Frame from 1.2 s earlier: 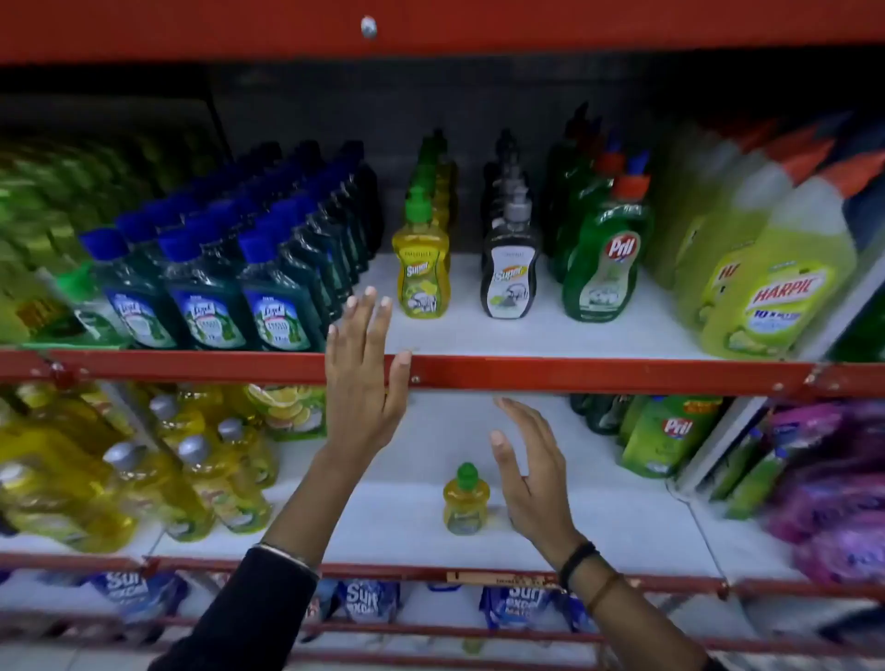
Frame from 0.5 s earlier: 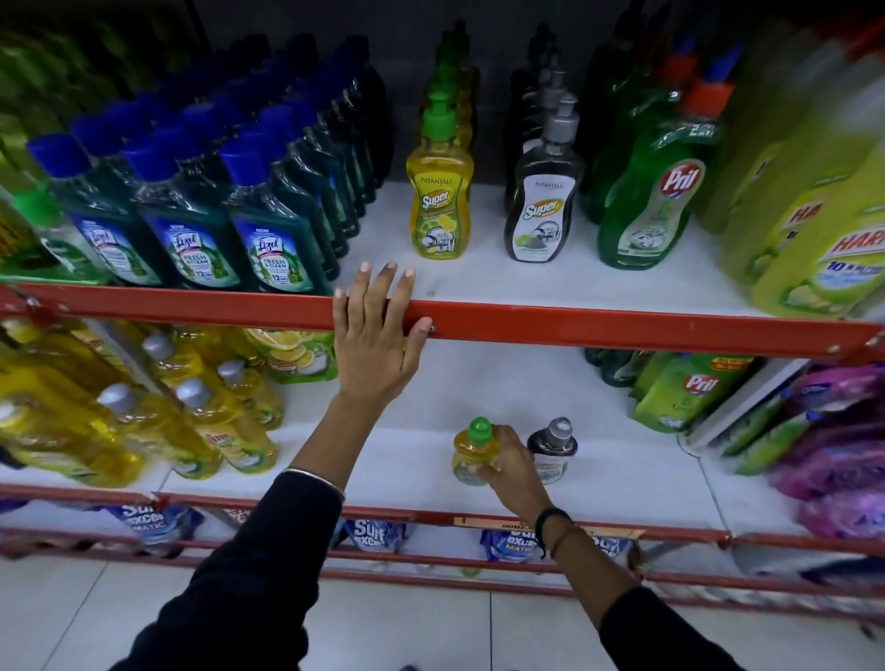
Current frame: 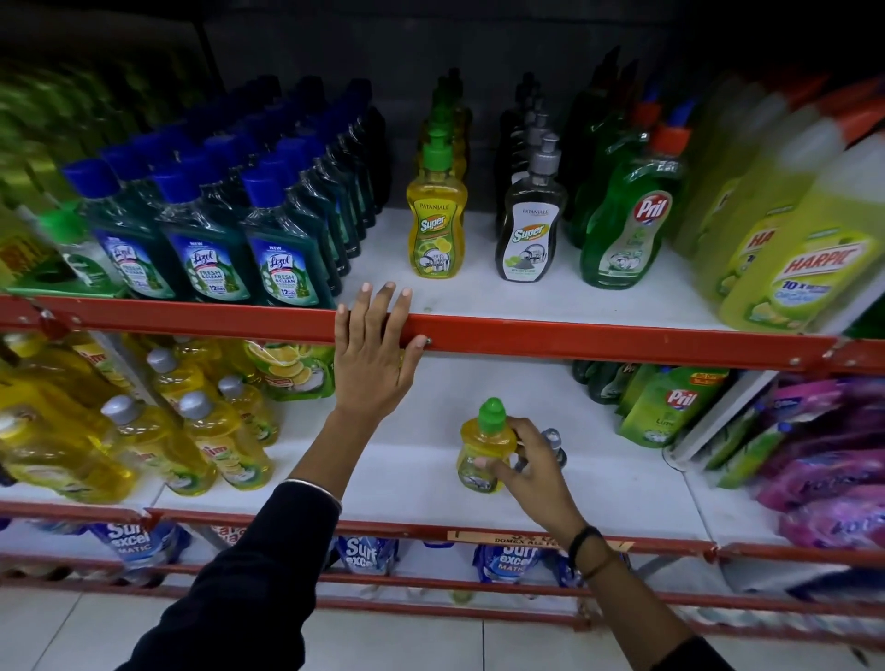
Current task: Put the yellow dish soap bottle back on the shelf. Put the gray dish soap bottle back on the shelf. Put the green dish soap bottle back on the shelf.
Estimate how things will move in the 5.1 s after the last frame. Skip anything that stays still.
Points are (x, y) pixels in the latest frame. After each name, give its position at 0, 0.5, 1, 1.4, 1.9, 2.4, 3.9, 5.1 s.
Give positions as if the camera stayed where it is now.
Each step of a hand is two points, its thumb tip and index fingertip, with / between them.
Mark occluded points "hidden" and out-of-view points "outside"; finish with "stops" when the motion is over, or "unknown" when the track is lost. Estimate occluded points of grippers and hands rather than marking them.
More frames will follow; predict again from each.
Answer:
yellow dish soap bottle with green cap: (485, 448) (500, 248) (435, 246) stops
gray dish soap bottle: (552, 450) (552, 450) (552, 450) (552, 450) (552, 450) (540, 462) (534, 252) (534, 252)
left hand: (418, 326)/(398, 286) (414, 330)/(397, 288) (415, 327)/(397, 286) (415, 329)/(398, 285) (415, 327)/(395, 288) (415, 327)/(394, 288) (511, 314)/(496, 259) (536, 273)/(527, 214)
right hand: (477, 460)/(486, 425) (497, 249)/(517, 211) (419, 240)/(445, 211) (471, 260)/(498, 229) (541, 472)/(555, 429) (531, 475)/(538, 432) (611, 245)/(634, 218) outside

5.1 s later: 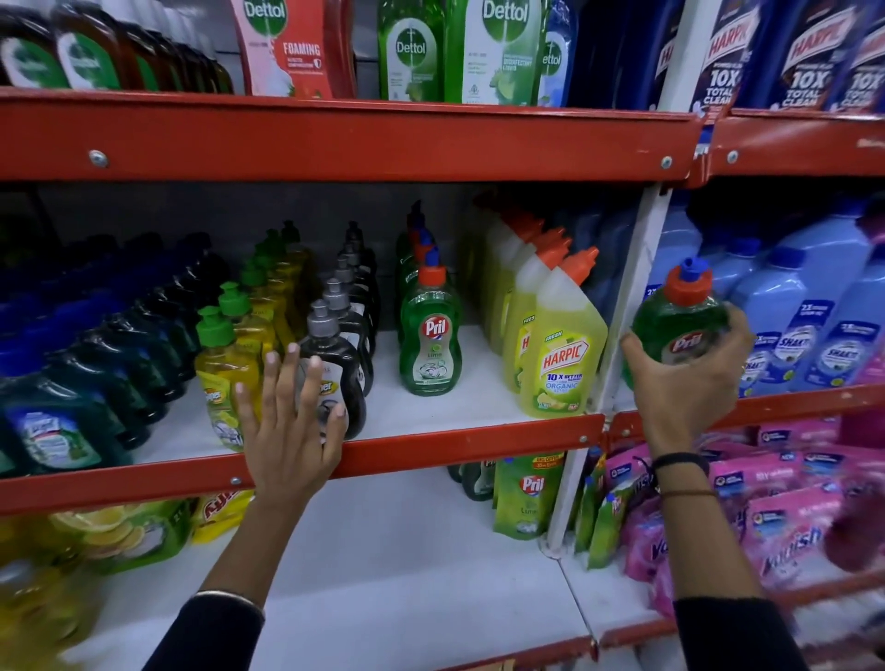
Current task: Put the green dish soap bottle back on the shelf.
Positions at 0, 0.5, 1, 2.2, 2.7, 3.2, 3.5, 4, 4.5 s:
green Pril dish soap bottle: (676, 329) (466, 331) (436, 355) stops
left hand: (332, 397)/(306, 349) (333, 400)/(310, 352) (334, 402)/(310, 356) (386, 363)/(400, 341) (297, 397)/(305, 361) (275, 376)/(297, 340) (263, 383)/(300, 346) (261, 401)/(281, 350) (82, 394)/(186, 353)
right hand: (628, 328)/(721, 306) (421, 322)/(507, 286) (389, 342)/(473, 319) (504, 351)/(464, 357) (435, 409)/(415, 386) (360, 373)/(355, 354) (387, 365)/(360, 354) (370, 376)/(367, 360) (202, 409)/(249, 371)

